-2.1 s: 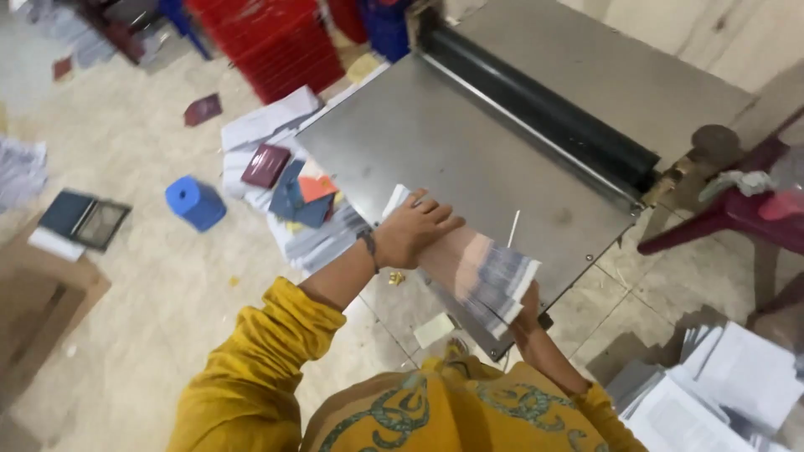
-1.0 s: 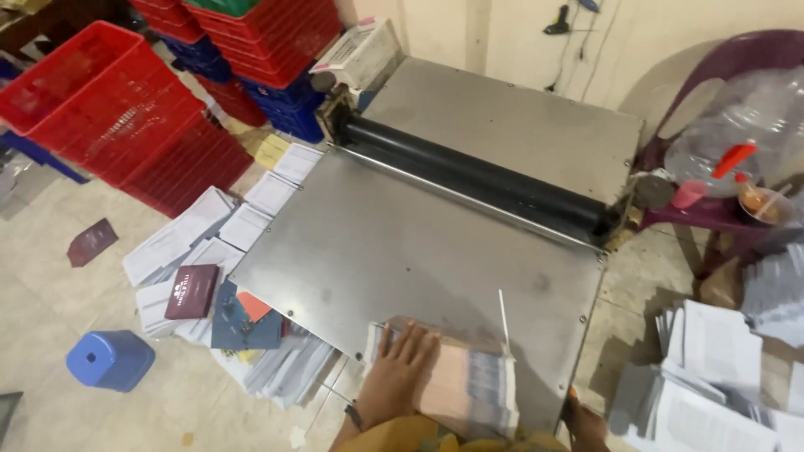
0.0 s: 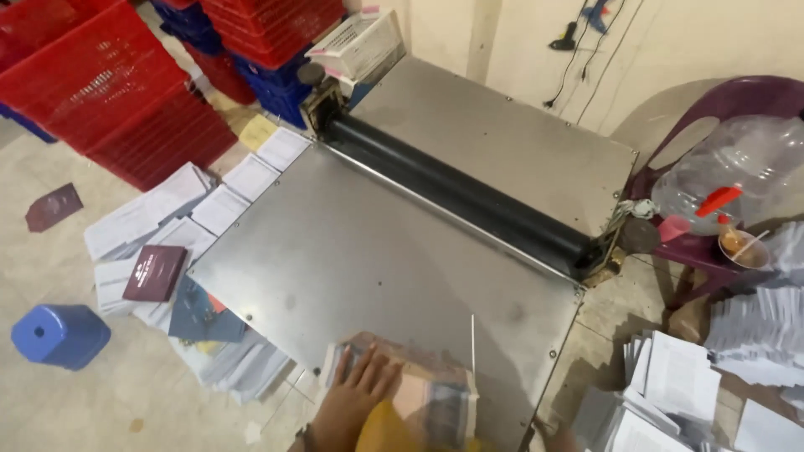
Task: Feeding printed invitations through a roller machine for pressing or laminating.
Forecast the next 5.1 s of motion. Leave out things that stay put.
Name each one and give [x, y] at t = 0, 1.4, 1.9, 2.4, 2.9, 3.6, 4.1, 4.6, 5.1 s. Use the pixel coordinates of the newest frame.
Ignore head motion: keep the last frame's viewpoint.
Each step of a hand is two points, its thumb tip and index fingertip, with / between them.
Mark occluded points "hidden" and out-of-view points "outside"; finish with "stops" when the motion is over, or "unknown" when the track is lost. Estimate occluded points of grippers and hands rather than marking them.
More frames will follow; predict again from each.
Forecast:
thick stack of printed invitations: [404, 387] [338, 247] [339, 253] [337, 247] [342, 251] stops
floral invitation card: hidden hidden hidden [342, 204] [343, 197] [422, 201] [434, 122] stops
floral invitation card: hidden hidden hidden hidden hidden hidden [331, 129] [392, 155] [339, 60]
left hand: [392, 408]/[402, 362] [322, 260]/[345, 219] [333, 253]/[347, 227] [330, 245]/[347, 228] [337, 249]/[353, 228] [334, 246]/[350, 224] [335, 260]/[350, 233] [337, 255]/[350, 230] [336, 251]/[349, 231]
right hand: [544, 413]/[562, 406] [343, 280]/[373, 232] [375, 243]/[379, 252] [376, 241]/[378, 250] [378, 238]/[378, 242] [435, 250]/[435, 245] [405, 243]/[402, 235] [429, 239]/[431, 234] [416, 251]/[416, 242]

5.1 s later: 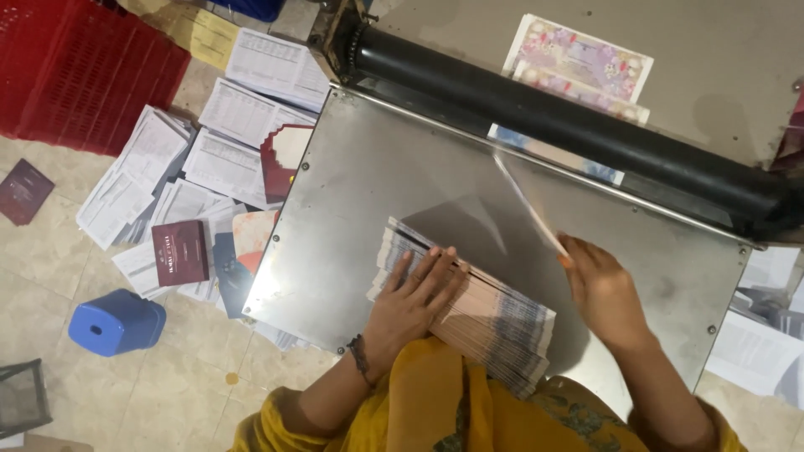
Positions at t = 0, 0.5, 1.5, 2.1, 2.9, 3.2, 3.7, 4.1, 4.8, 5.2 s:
floral invitation card: [530, 205] [557, 182] [595, 72] [595, 72] hidden hidden hidden hidden hidden hidden
floral invitation card: hidden hidden [547, 192] [590, 74] [590, 74] [590, 74] hidden hidden hidden hidden
floral invitation card: hidden hidden hidden [503, 222] [571, 127] [571, 127] [571, 127] [571, 127] [571, 127] hidden
floral invitation card: hidden hidden hidden hidden [464, 277] [460, 277] [530, 236] [590, 87] stops
floral invitation card: hidden hidden hidden hidden hidden hidden hidden hidden [471, 264] [480, 215]
right hand: [554, 267]/[548, 251] [552, 226]/[555, 205] [560, 260]/[557, 226] [562, 259]/[549, 247] [491, 274]/[486, 268] [492, 274]/[481, 273] [548, 279]/[541, 265] [526, 238]/[525, 222] [480, 280]/[480, 267] [535, 260]/[520, 240]

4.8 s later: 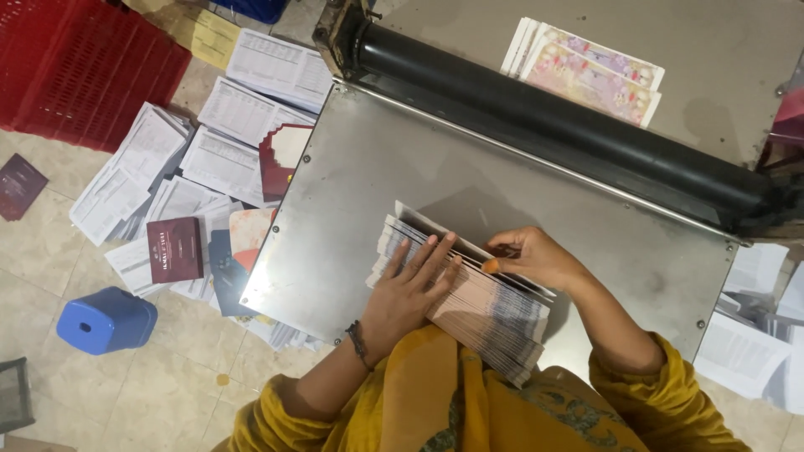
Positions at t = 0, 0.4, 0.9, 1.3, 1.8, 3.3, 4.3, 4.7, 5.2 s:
thick stack of printed invitations: [460, 299] [460, 299] [460, 295] [461, 296] [459, 296] [456, 305] [457, 289] [455, 278] [453, 268]
floral invitation card: [472, 249] [482, 203] [551, 175] [559, 164] [559, 164] hidden hidden hidden hidden
floral invitation card: hidden hidden hidden [472, 224] [542, 193] [595, 77] hidden hidden hidden
floral invitation card: hidden hidden hidden hidden hidden [458, 237] [552, 165] [552, 165] hidden
left hand: [440, 300]/[466, 265] [443, 292]/[463, 264] [448, 293]/[465, 262] [446, 298]/[465, 266] [444, 298]/[464, 265] [439, 295]/[458, 276] [423, 292]/[451, 273] unknown
right hand: [480, 268]/[480, 257] [534, 250]/[520, 231] [549, 226]/[549, 212] [517, 255]/[506, 247] [552, 245]/[547, 224] [497, 260]/[489, 254] [590, 138]/[595, 132] [607, 48]/[611, 42] [580, 34]/[599, 39]

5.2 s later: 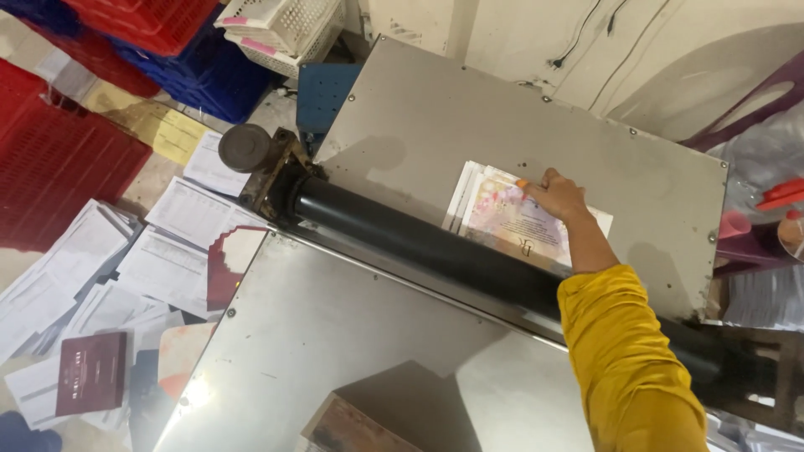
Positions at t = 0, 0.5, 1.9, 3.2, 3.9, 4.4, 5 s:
small pile of floral invitations: [525, 223] [542, 248] outside stops
floral invitation card: hidden hidden hidden hidden outside [467, 411] [517, 267]
right hand: [518, 188]/[537, 189] [541, 259]/[566, 229] outside outside outside [490, 449]/[485, 428] outside

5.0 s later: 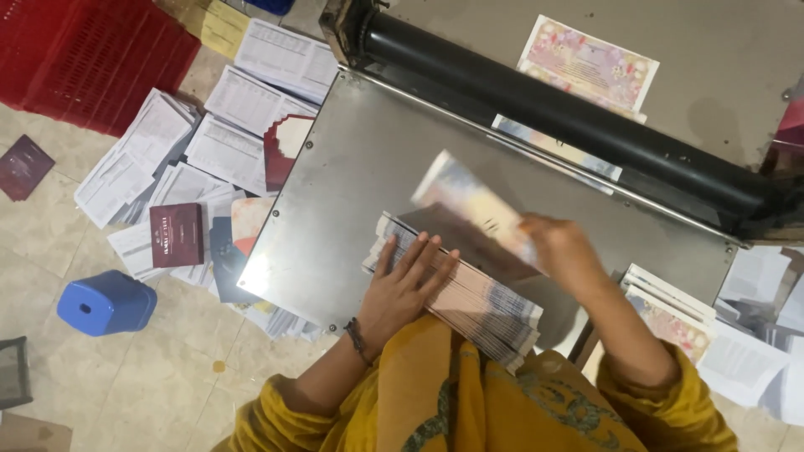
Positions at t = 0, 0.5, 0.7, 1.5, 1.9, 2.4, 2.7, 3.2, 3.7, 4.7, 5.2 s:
floral invitation card: [480, 213] [543, 182] [589, 74] [589, 74] [589, 74] hidden hidden hidden hidden hidden hidden
floral invitation card: hidden hidden hidden [541, 171] [587, 69] [587, 69] [587, 69] [587, 69] hidden hidden hidden
floral invitation card: hidden hidden hidden hidden [425, 246] [525, 206] [576, 88] [576, 88] [576, 88] [576, 88] hidden
floral invitation card: hidden hidden hidden hidden hidden hidden hidden [447, 278] [513, 186] [559, 94] [559, 94]
floral invitation card: hidden hidden hidden hidden hidden hidden hidden hidden hidden [482, 213] [549, 173]
right hand: [527, 236]/[515, 231] [544, 231]/[538, 221] [522, 220]/[526, 211] [541, 222]/[544, 210] [487, 266]/[482, 257] [535, 258]/[533, 247] [525, 219]/[526, 213] [477, 270]/[472, 270] [563, 242]/[553, 232] [528, 246]/[520, 233] [543, 213]/[552, 203]

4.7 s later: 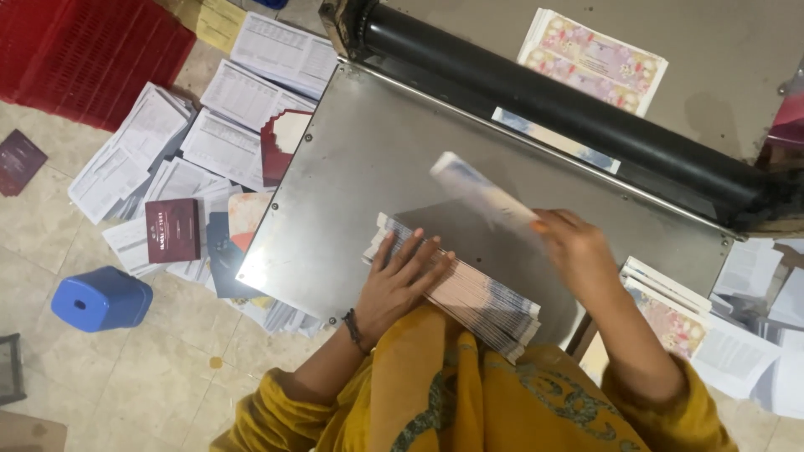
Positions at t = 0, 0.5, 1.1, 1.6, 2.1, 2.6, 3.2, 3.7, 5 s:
floral invitation card: [490, 201] [553, 165] [583, 75] [583, 75] [583, 75] [583, 75] hidden hidden hidden
floral invitation card: hidden hidden [458, 247] [459, 224] [530, 188] [587, 67] [587, 67] [587, 67] hidden
floral invitation card: hidden hidden hidden hidden hidden [449, 247] [532, 191] [550, 148] [550, 148]
floral invitation card: hidden hidden hidden hidden hidden hidden hidden [454, 246] [571, 95]
right hand: [533, 236]/[524, 224] [546, 205]/[555, 196] [472, 268]/[470, 260] [499, 246]/[486, 225] [545, 238]/[535, 219] [477, 259]/[471, 255] [538, 231]/[535, 222] [474, 262]/[470, 250] [530, 239]/[518, 228]

